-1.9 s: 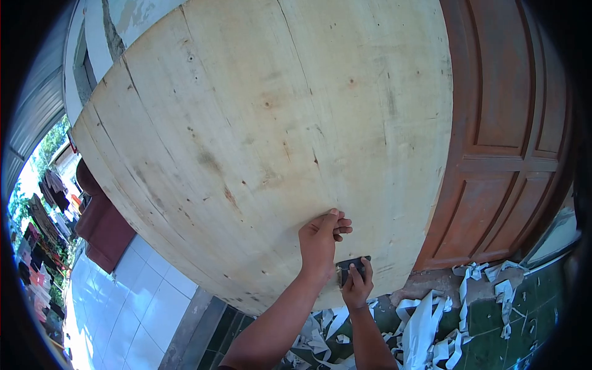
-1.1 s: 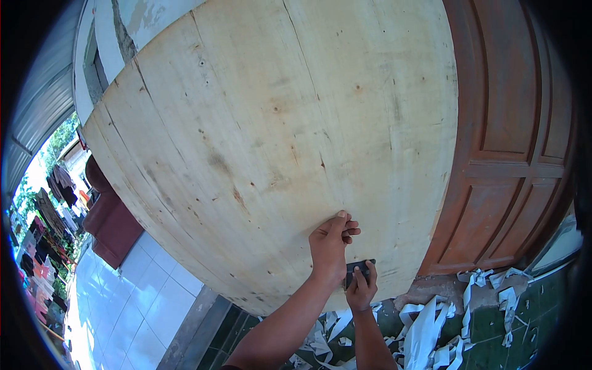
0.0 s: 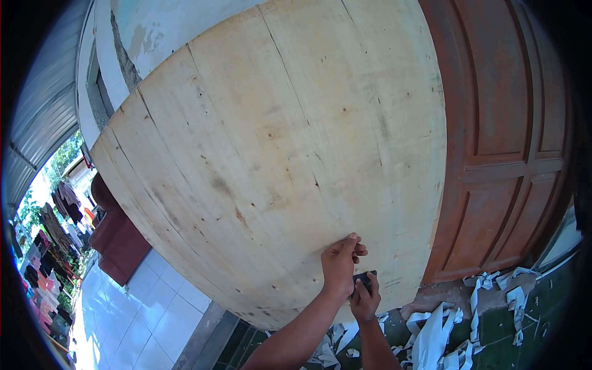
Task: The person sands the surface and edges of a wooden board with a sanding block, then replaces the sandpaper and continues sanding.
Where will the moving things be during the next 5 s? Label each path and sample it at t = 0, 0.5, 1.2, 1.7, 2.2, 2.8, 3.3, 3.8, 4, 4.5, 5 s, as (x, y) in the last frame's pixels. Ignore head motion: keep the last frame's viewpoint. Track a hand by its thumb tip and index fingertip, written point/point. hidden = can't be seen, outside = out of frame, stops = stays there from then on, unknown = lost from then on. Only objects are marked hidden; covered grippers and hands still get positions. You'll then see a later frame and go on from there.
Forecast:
left hand: (355, 235)/(359, 241) (354, 236)/(359, 241) (353, 235)/(359, 240) (350, 237)/(356, 240) (341, 237)/(348, 241) (343, 236)/(350, 241) (341, 234)/(349, 240) (343, 236)/(350, 242) (343, 236)/(350, 242) (351, 240)/(354, 245) (352, 236)/(354, 243)

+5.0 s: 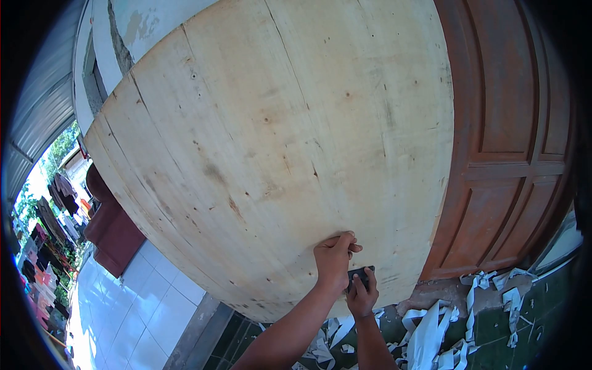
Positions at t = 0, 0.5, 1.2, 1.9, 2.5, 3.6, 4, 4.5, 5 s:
black sanding block: (360, 278) (358, 280) (356, 271) (347, 262) (347, 257) (346, 210) (350, 274) (397, 242) (425, 215)
left hand: (351, 230)/(353, 237) (349, 244)/(351, 249) outside (289, 364)/(294, 359) (256, 354)/(261, 352) (159, 245)/(174, 242) (166, 256)/(180, 252) (166, 258)/(176, 253) (158, 260)/(170, 252)
right hand: (356, 283)/(355, 275) (357, 282)/(355, 275) (358, 264)/(359, 255) (349, 256)/(349, 245) (350, 248)/(355, 238) (349, 199)/(352, 185) (355, 265)/(358, 258) (403, 233)/(408, 225) (434, 205)/(440, 197)

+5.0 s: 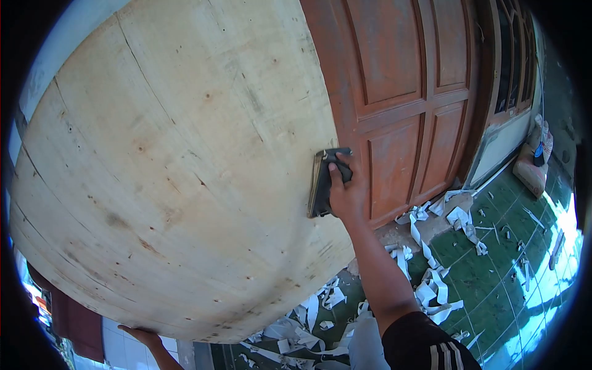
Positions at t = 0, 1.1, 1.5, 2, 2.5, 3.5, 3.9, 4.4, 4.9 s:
black sanding block: (327, 181) (161, 276) (115, 289) (100, 296) (129, 316) (206, 322) (204, 312) (230, 322) (227, 325)
left hand: (118, 327)/(123, 313) (241, 332)/(219, 322) (244, 333)/(217, 323) (243, 330)/(216, 320) (241, 331)/(216, 321) (259, 331)/(246, 321) (261, 337)/(244, 326) (246, 335)/(224, 327) (244, 336)/(221, 321)
right hand: (333, 169)/(337, 159) (173, 289)/(157, 281) (131, 299)/(114, 294) (113, 304)/(104, 302) (134, 324)/(129, 324) (208, 329)/(197, 328) (210, 317)/(196, 311) (233, 329)/(226, 318) (237, 338)/(226, 322)

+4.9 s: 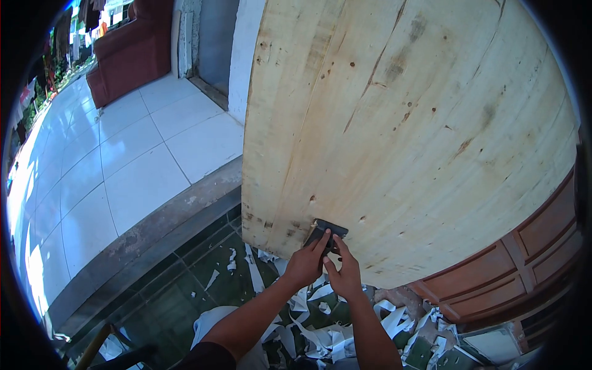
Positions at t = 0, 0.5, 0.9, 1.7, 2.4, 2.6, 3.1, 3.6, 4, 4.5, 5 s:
black sanding block: (325, 238) (305, 211) (299, 178) (307, 202) (284, 162) (271, 181) (292, 152) (349, 198) (359, 237) (360, 248) (368, 252)
left hand: (321, 260)/(327, 230) (307, 230)/(302, 203) (305, 197)/(299, 175) (312, 202)/(305, 189) (289, 168)/(280, 156) (276, 178)/(266, 168) (297, 161)/(288, 149) (354, 212)/(350, 198) (365, 244)/(360, 229) (367, 257)/(362, 242) (364, 247)/(365, 246)
right hand: (328, 259)/(336, 237) (331, 283)/(335, 270) (403, 242)/(427, 226) stops

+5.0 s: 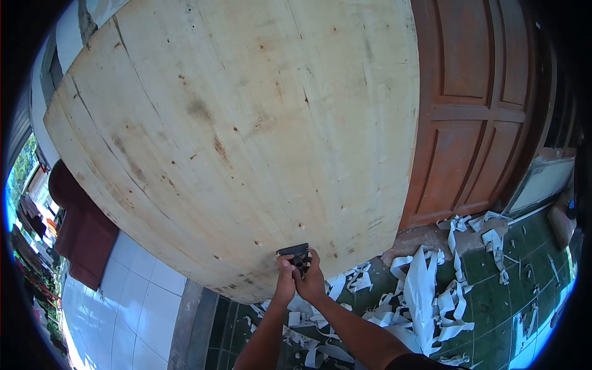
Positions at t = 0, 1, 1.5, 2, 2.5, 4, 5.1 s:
black sanding block: (295, 259) (330, 226) (349, 219) (346, 228) (350, 233) (383, 199) (389, 207)
left hand: (283, 260)/(292, 255) (207, 279)/(189, 280) (179, 267)/(172, 263) (168, 269)/(171, 264) (169, 269)/(170, 266) (175, 267)/(170, 269) (172, 265)/(170, 264)
right hand: (293, 267)/(309, 249) (336, 230)/(341, 213) (355, 220)/(359, 208) (356, 222)/(360, 216) (368, 226)/(373, 224) (399, 192)/(401, 190) (402, 201)/(405, 199)

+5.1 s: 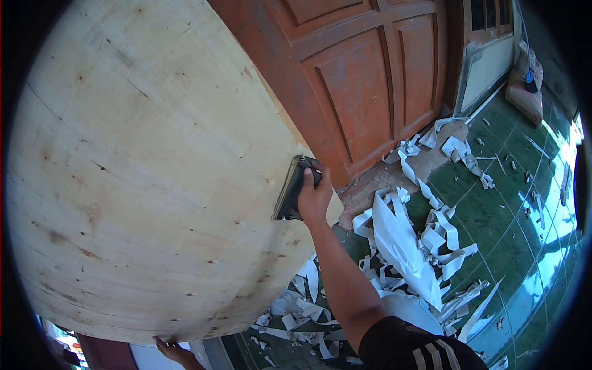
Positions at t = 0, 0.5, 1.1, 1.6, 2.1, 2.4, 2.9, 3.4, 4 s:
black sanding block: (298, 189) (311, 196) (310, 213) (319, 216) (322, 231) (324, 229) (326, 224) (312, 247) (317, 239)
right hand: (310, 174)/(314, 169) (322, 183)/(323, 179) (320, 200)/(322, 196) (329, 204)/(330, 201) (332, 220)/(332, 221) (336, 220)/(336, 221) (339, 215)/(338, 215) (323, 240)/(323, 239) (325, 232)/(322, 235)

